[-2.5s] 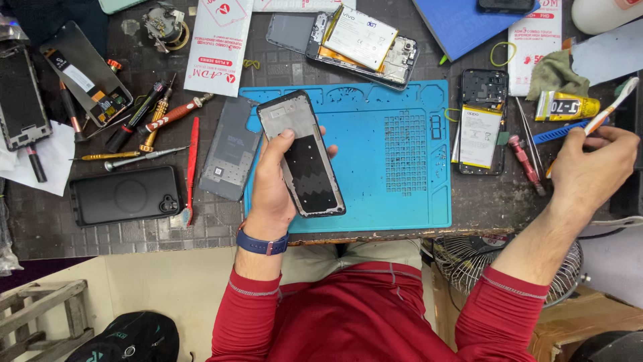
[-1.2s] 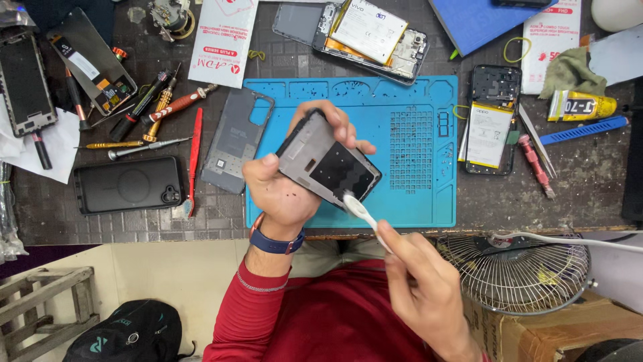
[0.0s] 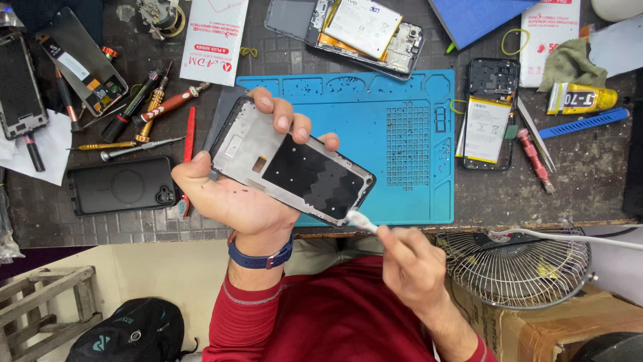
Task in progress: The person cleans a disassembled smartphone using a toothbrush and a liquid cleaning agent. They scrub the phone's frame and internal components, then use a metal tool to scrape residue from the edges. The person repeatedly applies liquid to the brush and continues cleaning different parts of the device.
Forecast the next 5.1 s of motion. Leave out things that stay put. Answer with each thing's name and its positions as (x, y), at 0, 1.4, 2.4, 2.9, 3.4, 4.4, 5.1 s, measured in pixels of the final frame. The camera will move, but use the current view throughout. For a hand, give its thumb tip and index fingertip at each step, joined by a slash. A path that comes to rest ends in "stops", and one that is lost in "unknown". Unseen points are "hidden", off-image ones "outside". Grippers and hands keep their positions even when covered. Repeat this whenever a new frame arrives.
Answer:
disassembled smartphone frame: (291, 163) (298, 157) (345, 163) (351, 157) (352, 166) (355, 155) (323, 131)
orange and white toothbrush: (387, 237) (390, 222) (359, 269) (393, 209) (426, 196) (467, 203) (389, 214)
left hand: (198, 152)/(264, 115) (200, 167)/(258, 125) (285, 203)/(295, 164) (296, 224)/(292, 191) (241, 182)/(288, 208) (306, 134)/(385, 140) (272, 126)/(364, 115)
right hand: (386, 236)/(381, 223) (392, 241)/(389, 217) (363, 268)/(371, 237) (387, 236)/(395, 205) (404, 218)/(415, 200) (442, 208)/(453, 200) (383, 235)/(383, 199)

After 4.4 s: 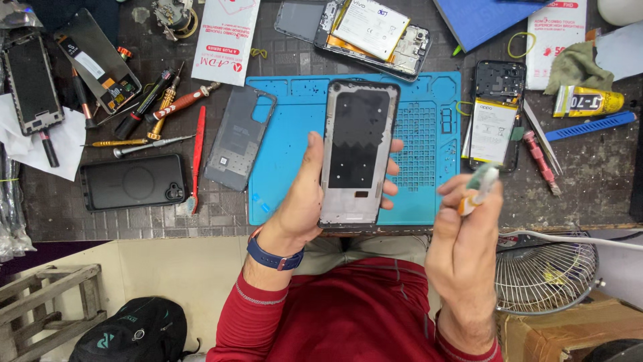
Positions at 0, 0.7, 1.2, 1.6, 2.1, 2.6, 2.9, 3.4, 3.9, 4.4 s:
disassembled smartphone frame: (359, 153) (329, 129) (323, 130) (301, 132) (298, 128) (311, 134) (301, 130) (296, 144) (284, 154) (296, 156)
orange and white toothbrush: (469, 201) (392, 213) (351, 237) (354, 238) (391, 240) (401, 238) (361, 242) (356, 250) (372, 260) (365, 252)
left hand: (312, 131)/(388, 139) (280, 123)/(368, 113) (268, 134)/(363, 111) (244, 150)/(346, 116) (242, 149)/(341, 118) (258, 156)/(359, 118) (248, 148)/(344, 121) (245, 169)/(345, 129) (242, 153)/(321, 136) (212, 175)/(341, 156)
right hand: (444, 206)/(455, 198) (386, 234)/(386, 197) (358, 252)/(352, 221) (363, 250)/(357, 223) (387, 255)/(391, 222) (404, 259)/(404, 216) (372, 264)/(363, 222) (368, 278)/(354, 230) (387, 284)/(369, 239) (379, 274)/(364, 235)

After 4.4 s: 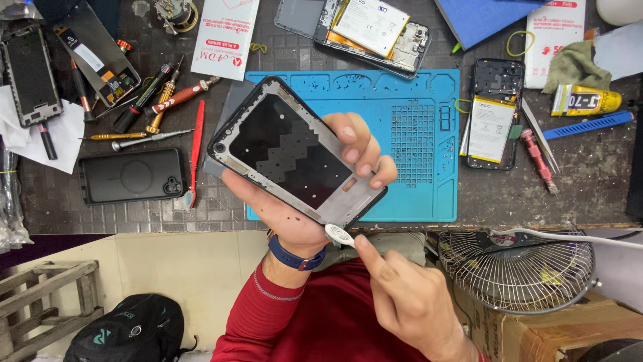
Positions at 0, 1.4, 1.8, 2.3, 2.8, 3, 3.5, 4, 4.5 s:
disassembled smartphone frame: (295, 154) (337, 163) (332, 159) (311, 140) (319, 140) (357, 155) (362, 199) (371, 177) (332, 161)
orange and white toothbrush: (365, 251) (350, 219) (340, 212) (371, 219) (363, 218) (382, 169) (465, 167) (463, 159) (424, 178)
left hand: (210, 173)/(341, 154) (276, 185)/(375, 156) (269, 177)/(363, 154) (245, 143)/(360, 121) (262, 122)/(363, 116) (312, 123)/(391, 133) (360, 164)/(393, 190) (259, 134)/(360, 145) (274, 158)/(358, 119)
right hand: (378, 274)/(363, 235) (360, 250)/(347, 200) (352, 244)/(337, 197) (377, 234)/(373, 185) (381, 246)/(365, 198) (389, 198)/(384, 150) (428, 191)/(437, 167) (444, 183)/(432, 172) (411, 205)/(406, 186)

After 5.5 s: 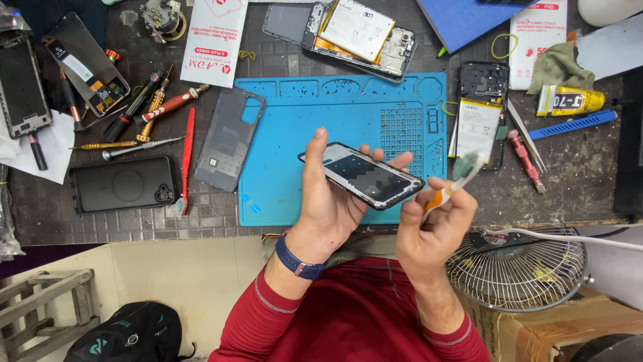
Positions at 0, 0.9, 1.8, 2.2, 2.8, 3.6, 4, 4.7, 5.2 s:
disassembled smartphone frame: (363, 175) (372, 196) (354, 198) (356, 194) (349, 186) (364, 160) (366, 161) (367, 167) (363, 168)
orange and white toothbrush: (445, 193) (446, 132) (414, 147) (445, 143) (428, 154) (439, 133) (447, 145) stops
left hand: (315, 127)/(363, 153) (358, 201)/(364, 170) (359, 187)/(364, 186) (357, 187)/(363, 183) (354, 184)/(359, 173) (365, 173)/(367, 159) (367, 173)/(367, 161) (371, 173)/(373, 154) (366, 172)/(366, 157)
right hand: (406, 201)/(435, 187) (419, 160)/(417, 157) (394, 164)/(400, 152) (407, 164)/(404, 160) (383, 168)/(383, 160) (384, 147)/(394, 147) (386, 151)/(397, 147) (392, 153)/(398, 150) (397, 156)/(405, 151)

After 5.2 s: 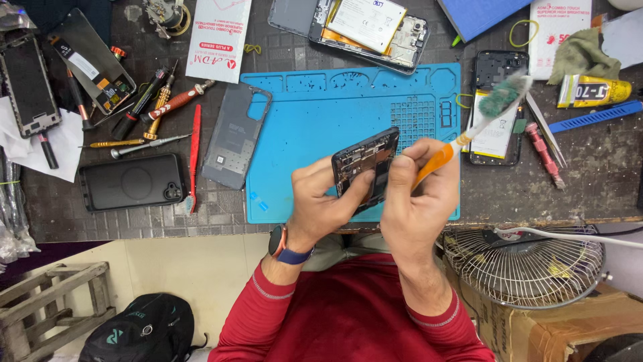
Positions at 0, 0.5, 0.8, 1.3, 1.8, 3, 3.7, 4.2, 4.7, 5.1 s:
disassembled smartphone frame: (366, 169) (366, 249) (366, 264) (364, 270) (374, 222) (380, 177) (377, 177) (376, 234) (369, 259) (361, 266)
orange and white toothbrush: (457, 146) (503, 188) (501, 218) (492, 237) (527, 237) (467, 158) (468, 153) (519, 185) (517, 210) (527, 232)
left hand: (370, 172)/(369, 157) (365, 233)/(380, 219) (364, 248)/(378, 235) (361, 262)/(375, 252) (379, 230)/(377, 209) (372, 181)/(379, 161) (375, 184)/(379, 166) (380, 225)/(389, 204) (373, 240)/(385, 227) (365, 248)/(383, 246)
right hand: (401, 157)/(410, 151) (426, 212)/(437, 203) (419, 240)/(427, 234) (411, 259)/(416, 253) (428, 231)/(444, 228) (402, 167)/(410, 165) (409, 167)/(416, 167) (434, 190)/(452, 185) (429, 209)/(452, 201) (428, 225)/(455, 211)

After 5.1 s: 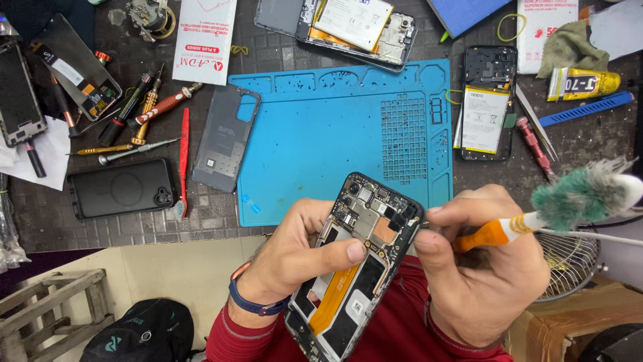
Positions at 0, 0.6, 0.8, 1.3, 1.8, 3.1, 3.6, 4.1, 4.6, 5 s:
disassembled smartphone frame: (353, 265) (354, 262) (361, 238) (373, 221) (374, 219) (333, 176) (330, 169) stops
orange and white toothbrush: (514, 226) (503, 215) (471, 187) (458, 168) (462, 165) (584, 96) (599, 90) (606, 130) stops
blue plastic strap: (586, 110) (586, 110) (586, 110) (586, 110) (586, 110) (586, 110) (561, 109) (597, 92) (638, 84) hidden
metal tweezers: (535, 121) (535, 121) (535, 121) (535, 121) (535, 121) (535, 121) (535, 121) (558, 76) (544, 104) (544, 104)
left hand: (356, 247)/(374, 245) (358, 235)/(374, 233) (370, 220)/(380, 209) (379, 219)/(379, 196) (377, 222)/(367, 214) (339, 168)/(341, 142) (337, 166)/(338, 127) (343, 175)/(337, 127) stops
right hand: (416, 222)/(443, 208) (413, 212)/(436, 207) (418, 189)/(433, 176) (405, 190)/(425, 174) (409, 191)/(422, 174) (560, 146)/(562, 130) (574, 134)/(574, 132) (614, 111)/(613, 108) outside/(625, 98) outside

